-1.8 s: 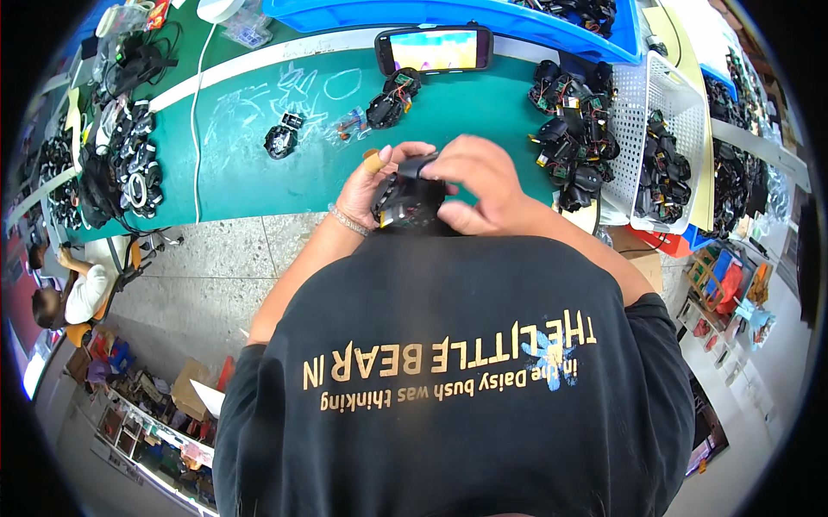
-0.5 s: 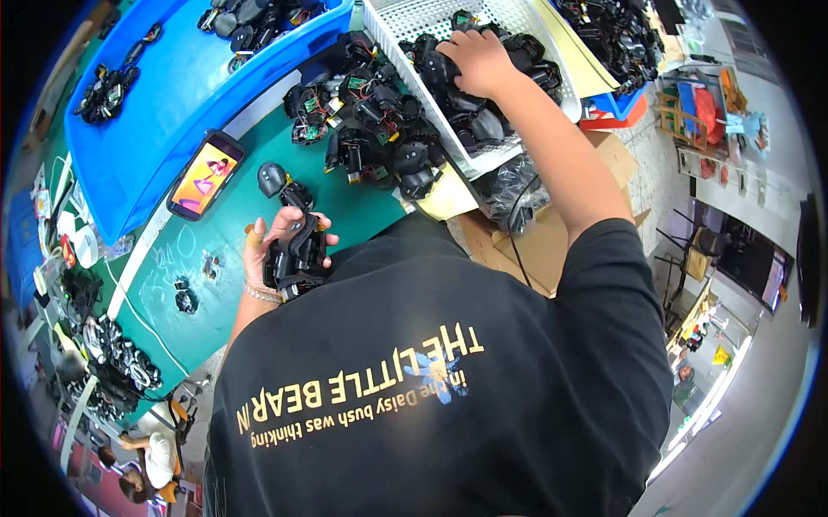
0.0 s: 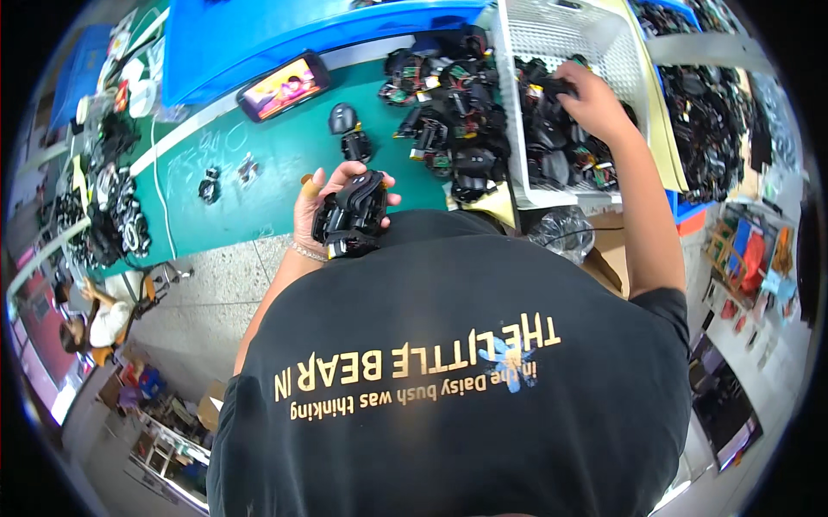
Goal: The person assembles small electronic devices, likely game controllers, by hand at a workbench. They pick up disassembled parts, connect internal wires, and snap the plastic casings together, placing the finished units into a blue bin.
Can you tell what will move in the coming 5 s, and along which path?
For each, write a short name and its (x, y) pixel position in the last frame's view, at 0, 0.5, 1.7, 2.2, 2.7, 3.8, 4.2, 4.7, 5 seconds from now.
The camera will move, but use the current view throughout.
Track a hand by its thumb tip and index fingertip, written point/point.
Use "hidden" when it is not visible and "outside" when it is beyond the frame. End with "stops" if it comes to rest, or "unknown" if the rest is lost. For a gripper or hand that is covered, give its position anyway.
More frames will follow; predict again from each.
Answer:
bunch of black wired device casings: (351, 213) (285, 204) (310, 215) (305, 202) (295, 201) (289, 197) (308, 182) (299, 183) (276, 187)
black wired device casing: (554, 94) (353, 158) (355, 199) (349, 184) (343, 178) (371, 148) (405, 152) (392, 128) hidden
black wired device casing: hidden hidden (567, 73) (552, 72) (489, 67) (331, 194) (353, 192) (348, 180) hidden
black wired device casing: hidden hidden hidden hidden hidden (527, 72) (536, 61) (489, 50) (298, 158)
left hand: (312, 168)/(360, 166) (260, 149)/(306, 150) (316, 158)/(342, 172) (302, 155)/(329, 161) (294, 151)/(345, 152) (312, 153)/(368, 156) (342, 147)/(389, 153) (322, 135)/(375, 144) (313, 140)/(339, 141)
right hand: (563, 96)/(559, 78) (395, 171)/(389, 169) (555, 76)/(572, 53) (538, 75)/(553, 61) (536, 56)/(518, 38) (528, 83)/(528, 52) (526, 68)/(537, 44) (448, 100)/(474, 2) (287, 192)/(280, 137)

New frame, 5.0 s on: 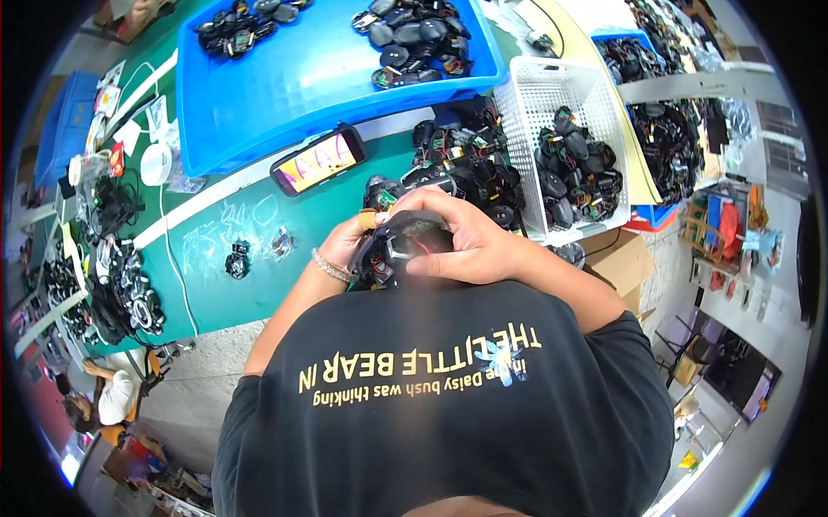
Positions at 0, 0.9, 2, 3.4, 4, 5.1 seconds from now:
bunch of black wired device casings: (373, 264) (409, 177) (412, 47) hidden (426, 50) (426, 50)
black wired device casing: (414, 240) (441, 137) hidden hidden hidden hidden
black wired device casing: hidden hidden (563, 141) (399, 227) (430, 243) (430, 204)
left hand: (380, 215)/(401, 214) (392, 117)/(423, 121) (428, 38)/(422, 31) (363, 176)/(428, 176) (421, 217)/(440, 209) (421, 172)/(441, 169)
right hand: (409, 271)/(389, 221) (441, 132)/(435, 112) (564, 154)/(576, 128) (411, 198)/(414, 182) (552, 153)/(566, 125) (552, 140)/(570, 114)

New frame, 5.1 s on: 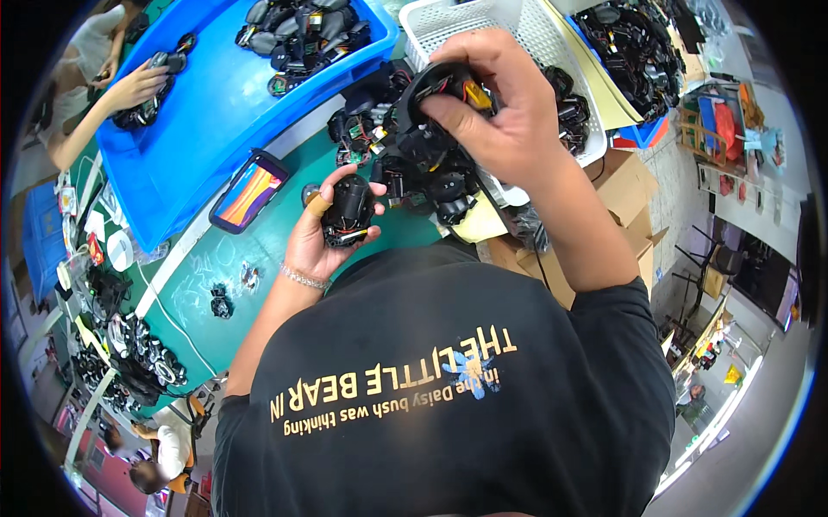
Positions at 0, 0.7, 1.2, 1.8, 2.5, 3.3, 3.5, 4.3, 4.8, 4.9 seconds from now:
black wired device casing: (348, 211) (320, 231) (298, 241) (287, 248) (292, 250) (309, 258) (323, 263) hidden hidden hidden
black device casing with exposed battery: (442, 103) (345, 96) (322, 82) (384, 220) (357, 262) (363, 239) (358, 233) (357, 255) stops
left hand: (322, 183)/(353, 166) (288, 209)/(318, 183) (268, 225)/(294, 198) (258, 232)/(282, 207) (263, 230)/(287, 208) (290, 238)/(311, 218) (308, 239)/(333, 221) (356, 266)/(365, 251) (358, 269)/(365, 258) (357, 268)/(364, 258)
right hand: (426, 103)/(434, 59) (321, 112)/(351, 22) outside (364, 158)/(336, 207) (351, 288)/(336, 218) (354, 263)/(345, 230) (345, 259)/(342, 242) (344, 278)/(348, 243) stops

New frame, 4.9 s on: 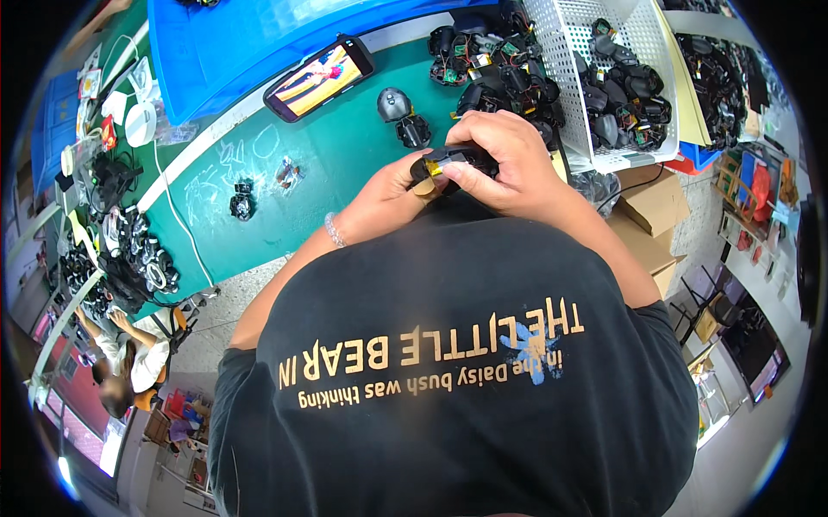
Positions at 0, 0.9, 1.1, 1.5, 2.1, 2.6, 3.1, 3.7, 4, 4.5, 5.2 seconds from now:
black wired device casing: hidden (423, 178) (424, 180) (425, 185) (437, 195) (436, 210) (437, 209) (432, 210) (432, 208) (412, 161) (392, 202)
black device casing with exposed battery: (454, 164) (442, 138) (441, 140) (441, 145) (453, 153) (467, 148) (457, 141) (457, 147) (457, 145) (512, 99) hidden
left hand: (446, 179)/(453, 172) (434, 150)/(446, 142) (432, 152)/(443, 140) (435, 162)/(448, 148) (438, 174)/(456, 153) (430, 177)/(471, 147) (443, 163)/(472, 158) (450, 158)/(477, 176) (447, 155)/(475, 176) (382, 98)/(448, 108) (389, 113)/(417, 122)
right hand: (445, 174)/(457, 151) (446, 134)/(449, 116) (451, 135)/(452, 119) (451, 139)/(454, 125) (440, 174)/(446, 128) (479, 166)/(470, 112) (469, 135)/(456, 104) (467, 125)/(465, 108) (467, 120)/(461, 102) (506, 71)/(488, 58) (415, 193)/(383, 182)

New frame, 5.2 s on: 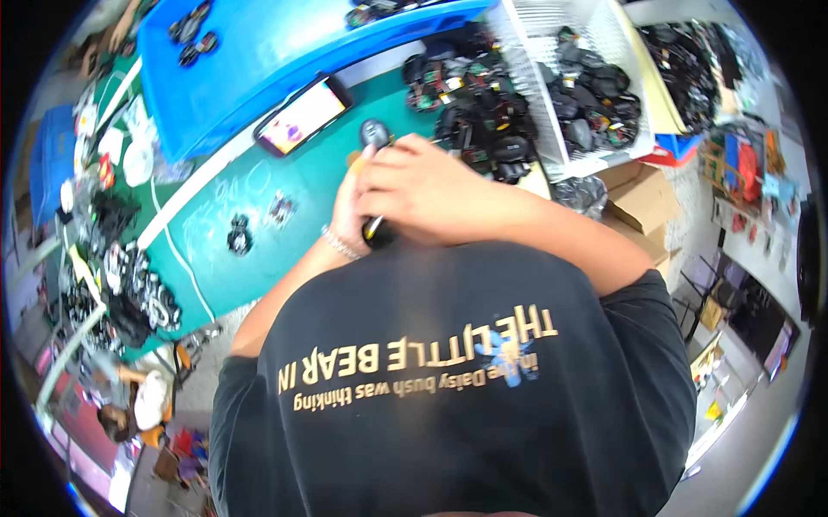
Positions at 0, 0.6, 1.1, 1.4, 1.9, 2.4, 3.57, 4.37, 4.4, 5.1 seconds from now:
black wired device casing: (378, 227) (486, 169) (488, 144) (465, 149) (435, 168) (427, 176) (441, 191) (428, 192) (427, 193) (417, 213)
black wired device casing: hidden (519, 68) (529, 66) (517, 69) (561, 13) (612, 19) (484, 167) (470, 171) (470, 172) (458, 186)
black wired device casing: hidden (564, 44) (564, 44) (564, 44) hidden hidden (565, 40) (580, 17) (590, 16) (541, 69)
left hand: (369, 144)/(394, 150) (449, 117)/(504, 133) (458, 87)/(511, 114) (432, 96)/(487, 112) (398, 113)/(453, 131) (391, 121)/(450, 137) (446, 124)/(492, 147) (425, 127)/(475, 146) (424, 129)/(474, 146) (409, 148)/(458, 157)
right hand: (397, 216)/(366, 209) (528, 94)/(531, 61) (519, 59)/(541, 52) (517, 68)/(523, 60) (572, 16)/(560, 1) outside (546, 42)/(581, 40) (534, 41)/outside (535, 45)/outside (499, 97)/(537, 33)

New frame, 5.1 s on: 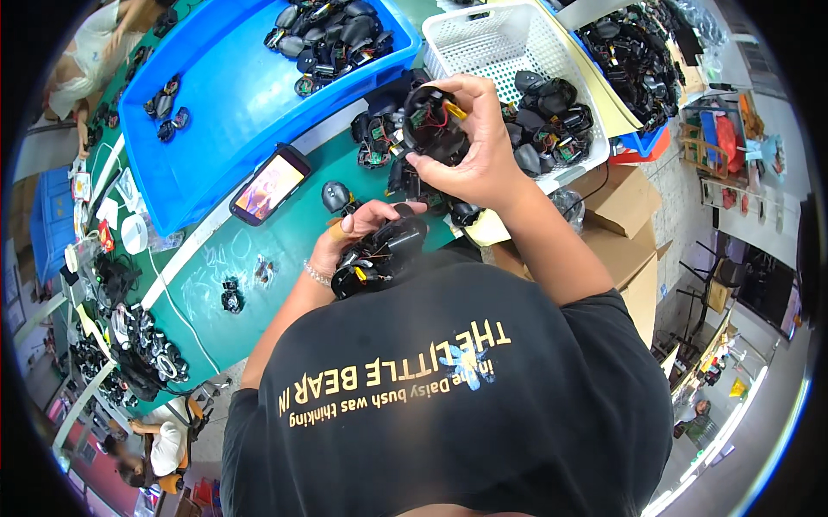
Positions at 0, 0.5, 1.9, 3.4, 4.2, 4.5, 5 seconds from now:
black wired device casing: (362, 271) (362, 270) (386, 255) (371, 274) (353, 280) (335, 292) (321, 292)
black wired device casing: (396, 242) (398, 240) (427, 230) (423, 243) (406, 239) (387, 247) (366, 236)
black wired device casing: (435, 125) (412, 130) hidden hidden hidden hidden hidden
black wired device casing: hidden hidden (549, 129) (400, 262) (380, 265) (360, 270) (338, 258)
black wired device casing: hidden hidden hidden (547, 128) (538, 105) (462, 128) (369, 185)
left hand: (346, 216)/(396, 214) (351, 213)/(401, 213) (380, 191)/(424, 206) (365, 243)/(433, 237) (348, 231)/(411, 229) (322, 235)/(386, 234) (302, 228)/(358, 223)
right hand: (414, 156)/(436, 84) (413, 161)/(408, 100) (545, 126)/(544, 117) (542, 130)/(557, 114) (560, 118)/(558, 102) (506, 135)/(499, 114) (393, 179)/(385, 170)

